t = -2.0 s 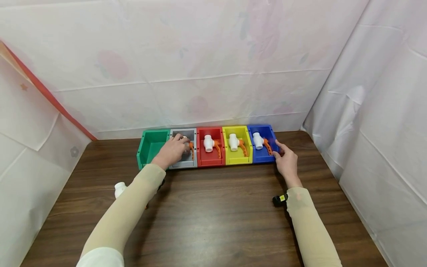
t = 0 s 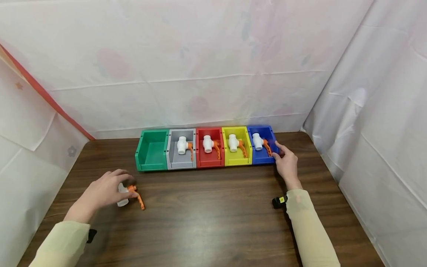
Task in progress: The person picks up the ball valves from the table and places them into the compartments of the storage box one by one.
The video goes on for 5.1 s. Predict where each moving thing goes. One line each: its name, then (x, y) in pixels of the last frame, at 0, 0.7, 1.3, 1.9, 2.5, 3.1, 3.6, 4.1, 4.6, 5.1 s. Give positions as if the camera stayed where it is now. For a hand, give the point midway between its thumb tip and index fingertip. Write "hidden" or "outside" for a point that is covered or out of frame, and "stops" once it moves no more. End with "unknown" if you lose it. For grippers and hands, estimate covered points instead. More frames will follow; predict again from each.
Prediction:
white ball valve with orange handle: (125, 194) (126, 193) (125, 194) (126, 188) (132, 168) (139, 151) (144, 147) (148, 144) (153, 144) (156, 145)
left hand: (129, 189) (124, 197) (123, 203) (124, 195) (129, 174) (135, 158) (139, 152) (143, 151) (148, 150) (150, 153)

